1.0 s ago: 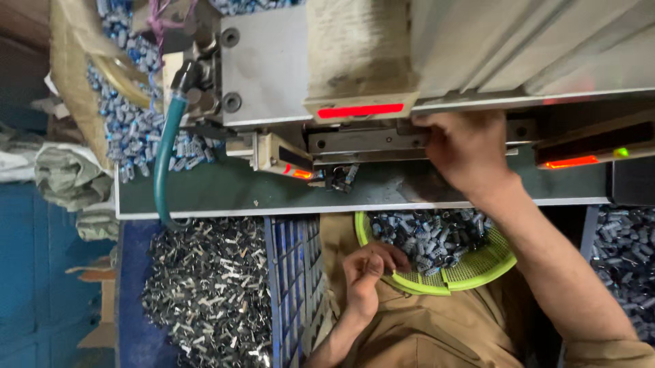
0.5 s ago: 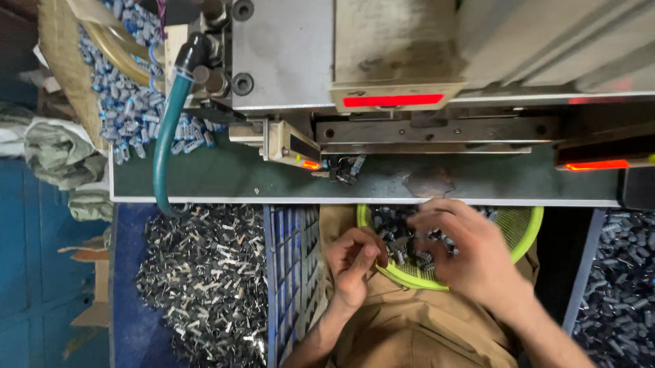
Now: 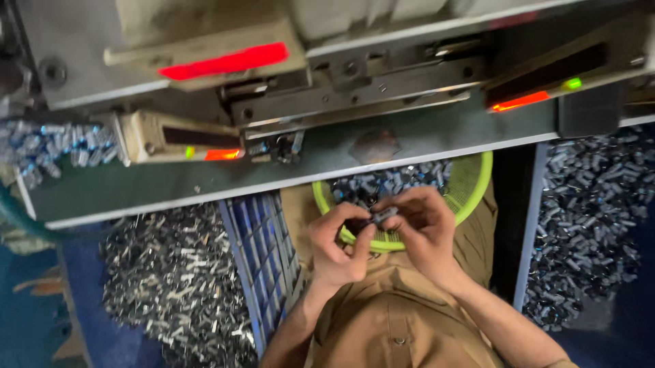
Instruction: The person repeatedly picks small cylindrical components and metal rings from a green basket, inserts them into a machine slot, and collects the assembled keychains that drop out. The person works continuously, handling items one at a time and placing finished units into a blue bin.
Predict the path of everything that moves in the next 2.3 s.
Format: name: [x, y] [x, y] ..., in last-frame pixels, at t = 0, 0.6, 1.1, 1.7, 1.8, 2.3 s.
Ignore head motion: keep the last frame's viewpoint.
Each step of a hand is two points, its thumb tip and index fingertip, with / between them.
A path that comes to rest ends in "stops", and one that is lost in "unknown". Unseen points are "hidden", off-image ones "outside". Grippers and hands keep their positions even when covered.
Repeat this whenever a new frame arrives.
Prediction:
small grey cylindrical component with blue tip: [384, 215] [404, 170] hidden hidden hidden hidden
small grey cylindrical component with blue tip: hidden hidden hidden [407, 208] [409, 207] [405, 173]
left hand: [370, 225]/[363, 217] [298, 257]/[299, 244] [370, 199]/[380, 182] [396, 219]/[395, 210] [392, 221]/[398, 210] [353, 226]/[351, 213]
right hand: [392, 219]/[399, 206] [400, 171]/[418, 163] [375, 69]/[357, 63] [412, 209]/[419, 201] [414, 214]/[423, 202] [404, 174]/[424, 160]

